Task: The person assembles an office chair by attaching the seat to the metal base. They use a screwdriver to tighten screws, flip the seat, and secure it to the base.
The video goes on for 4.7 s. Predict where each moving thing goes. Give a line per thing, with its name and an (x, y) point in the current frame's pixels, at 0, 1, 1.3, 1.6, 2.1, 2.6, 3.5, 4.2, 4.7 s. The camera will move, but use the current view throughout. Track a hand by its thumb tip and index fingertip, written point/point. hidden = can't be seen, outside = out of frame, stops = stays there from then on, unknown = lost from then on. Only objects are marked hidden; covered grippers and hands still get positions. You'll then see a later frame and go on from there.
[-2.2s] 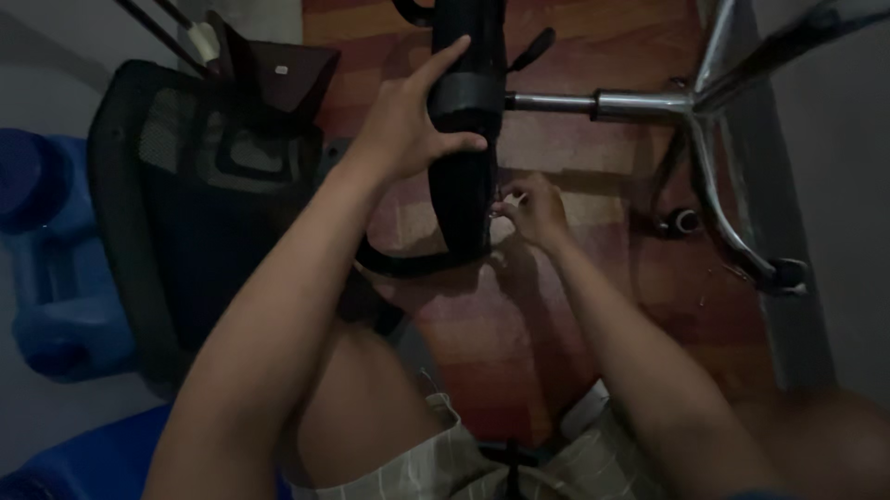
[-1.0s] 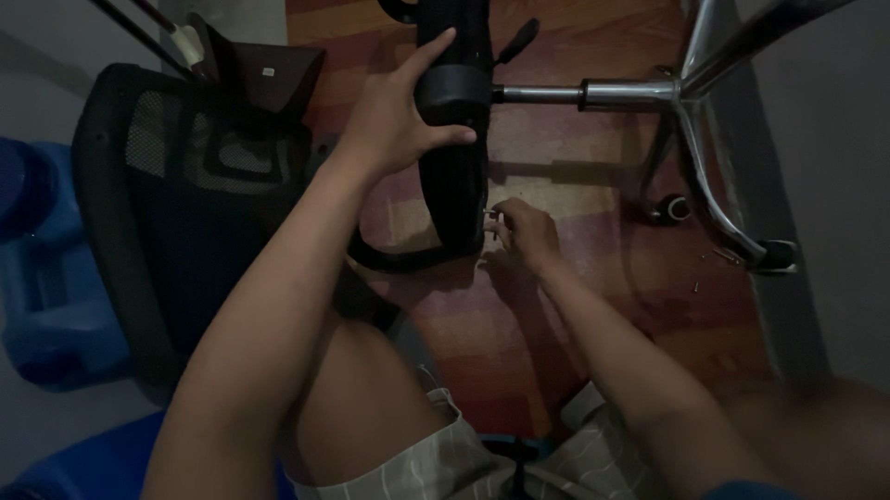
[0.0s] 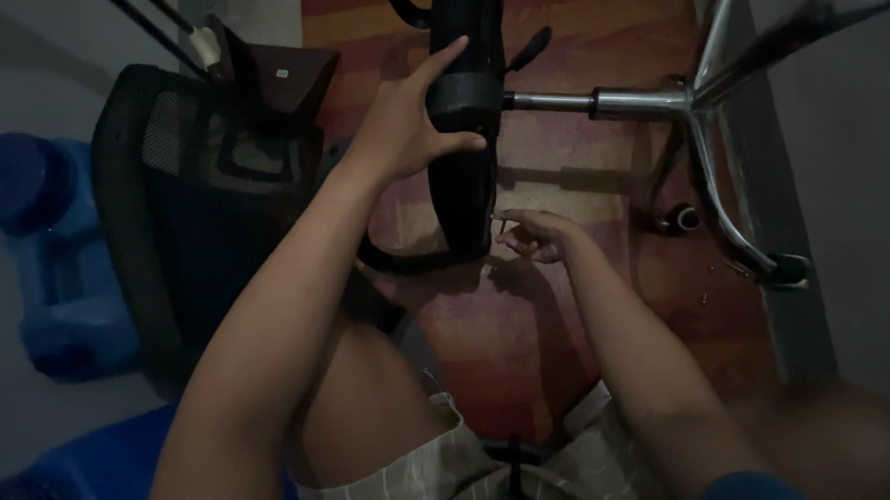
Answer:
right hand: (501, 212)/(504, 240) (503, 200)/(497, 211) (499, 235)/(505, 222) (496, 231)/(505, 219) (506, 211)/(504, 226) (501, 214)/(505, 241) (506, 200)/(497, 207) (503, 230)/(504, 232) (503, 211)/(509, 202)

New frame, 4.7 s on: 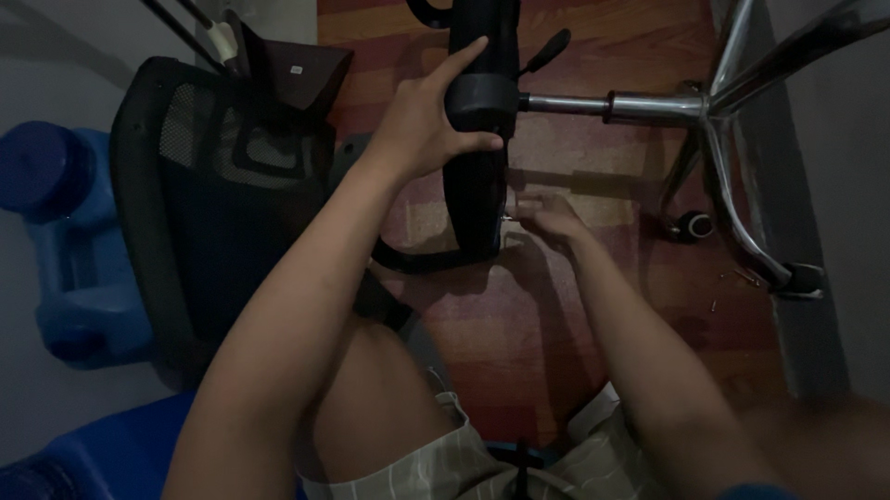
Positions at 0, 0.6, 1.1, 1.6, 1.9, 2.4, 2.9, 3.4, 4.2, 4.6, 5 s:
right hand: (513, 208)/(519, 200) (522, 204)/(516, 208) (524, 194)/(519, 205) (514, 221)/(523, 215) (521, 202)/(520, 199) (524, 191)/(513, 194) (516, 181)/(508, 188) (520, 231)/(518, 224) (513, 207)/(516, 198) (526, 175)/(523, 200) (514, 201)/(509, 209)

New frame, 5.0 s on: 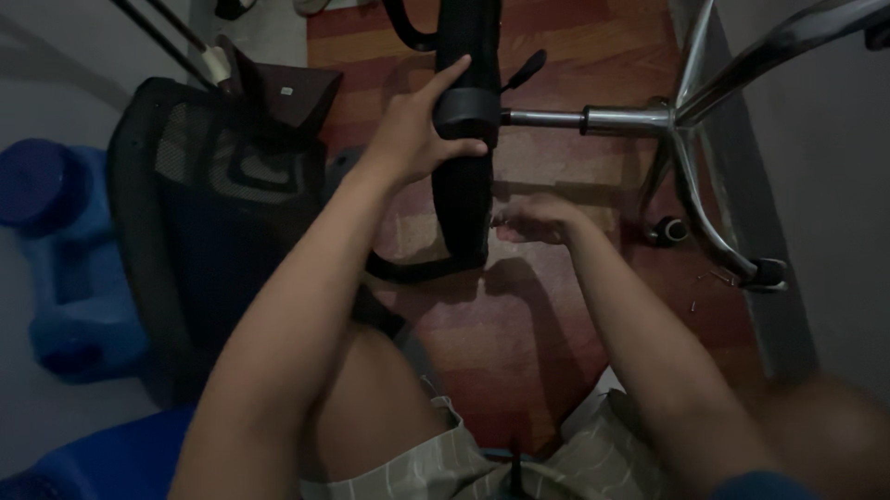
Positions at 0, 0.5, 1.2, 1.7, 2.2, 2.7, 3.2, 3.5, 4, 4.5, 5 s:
left hand: (486, 156)/(472, 50) (482, 160)/(470, 58) (484, 160)/(469, 61) (482, 154)/(466, 50) (484, 155)/(471, 50) (478, 157)/(463, 58) (480, 154)/(464, 52) (487, 154)/(470, 45) (480, 152)/(463, 47) (471, 152)/(455, 57) (481, 157)/(469, 55)
right hand: (501, 213)/(495, 221) (494, 242)/(506, 230) (506, 201)/(503, 206) (510, 202)/(508, 207) (503, 223)/(499, 228) (506, 223)/(501, 215) (506, 201)/(505, 197) (498, 211)/(501, 203) (505, 217)/(495, 215) (506, 219)/(496, 219) (498, 203)/(509, 191)

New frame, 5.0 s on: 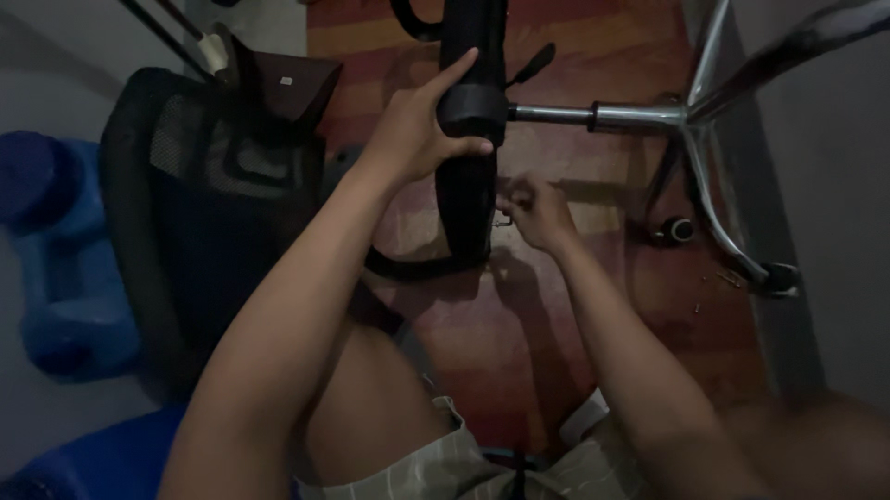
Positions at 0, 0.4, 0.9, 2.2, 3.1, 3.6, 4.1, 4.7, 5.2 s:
small metal hex key: (510, 214) (507, 222) (510, 227) (511, 225) (526, 220) (576, 194) (679, 166) (786, 181) (837, 266)
black loop armrest: (473, 108) (472, 104) (470, 107) (477, 105) (471, 101) (513, 106) (592, 63) (692, 51) (740, 90)
small metal screw: (498, 225) (495, 222) (499, 226) (501, 223) (516, 221) (565, 202) (666, 172) (750, 195) (811, 260)
left hand: (488, 156)/(475, 50) (482, 154)/(467, 50) (481, 159)/(466, 57) (491, 153)/(474, 47) (490, 144)/(476, 43) (529, 135)/(490, 70) (613, 73)/(578, 42) (700, 61)/(678, 33) (748, 107)/(744, 55)
right hand: (503, 202)/(514, 189) (511, 221)/(505, 222) (511, 239)/(512, 232) (502, 229)/(501, 228) (522, 216)/(520, 222) (569, 197)/(566, 204) (669, 171)/(677, 165) (775, 176)/(770, 187) (830, 250)/(817, 254)

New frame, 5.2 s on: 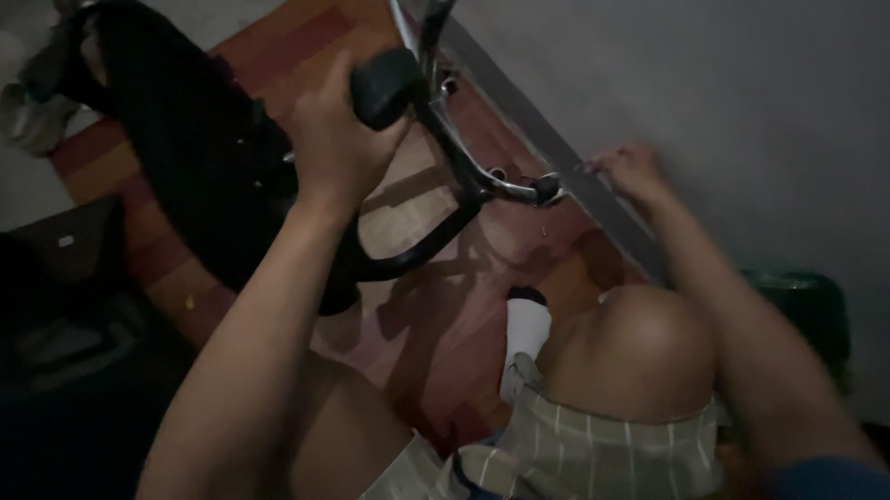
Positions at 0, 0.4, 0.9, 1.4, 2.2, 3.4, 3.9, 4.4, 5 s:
small metal hex key: (606, 164) (585, 206) hidden hidden hidden hidden hidden hidden hidden
black loop armrest: (394, 94) (407, 115) (403, 115) (262, 182) outside outside outside outside outside
small metal screw: (588, 168) (568, 206) hidden hidden hidden hidden hidden hidden hidden
left hand: (411, 104)/(374, 69) (408, 130)/(377, 104) (412, 133)/(375, 95) (321, 231)/(215, 126) outside outside outside outside (203, 154)/(96, 109)
right hand: (595, 155)/(591, 161) (575, 204)/(577, 205) (595, 151)/(577, 151) (343, 239)/(299, 132) outside (133, 445)/(81, 395) (116, 454)/(65, 394) (98, 267)/(82, 246) (355, 126)/(335, 99)

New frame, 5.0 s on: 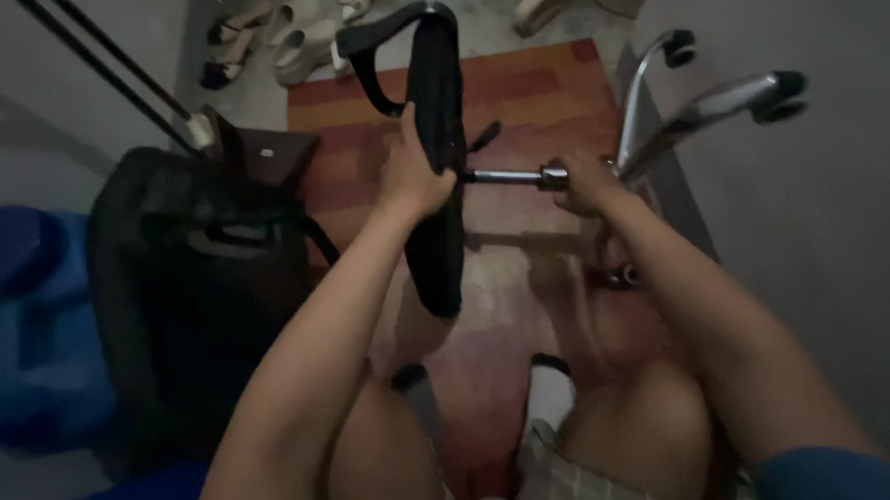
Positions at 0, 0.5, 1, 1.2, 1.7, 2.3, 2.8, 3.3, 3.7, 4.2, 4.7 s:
small metal hex key: hidden hidden hidden hidden hidden hidden (473, 153) (467, 159) (459, 169) stops
black chair seat with chrome wheeled base: (445, 174) (437, 183) (434, 196) (436, 206) (435, 233) (428, 241) (419, 242) (417, 237) (417, 228) stops
left hand: (452, 166)/(403, 102) (444, 182)/(409, 108) (442, 208)/(411, 130) (451, 226)/(416, 145) (449, 245)/(418, 195) (459, 124)/(437, 78) (450, 133)/(425, 76) (438, 124)/(430, 91) (432, 118)/(430, 90) stops
right hand: (556, 193)/(552, 165) (552, 202)/(548, 182) (555, 228)/(555, 208) (556, 234)/(557, 216) (559, 253)/(560, 240) (537, 160)/(527, 156) (470, 133)/(469, 144) (477, 152)/(470, 157) (467, 167)/(464, 170) stops

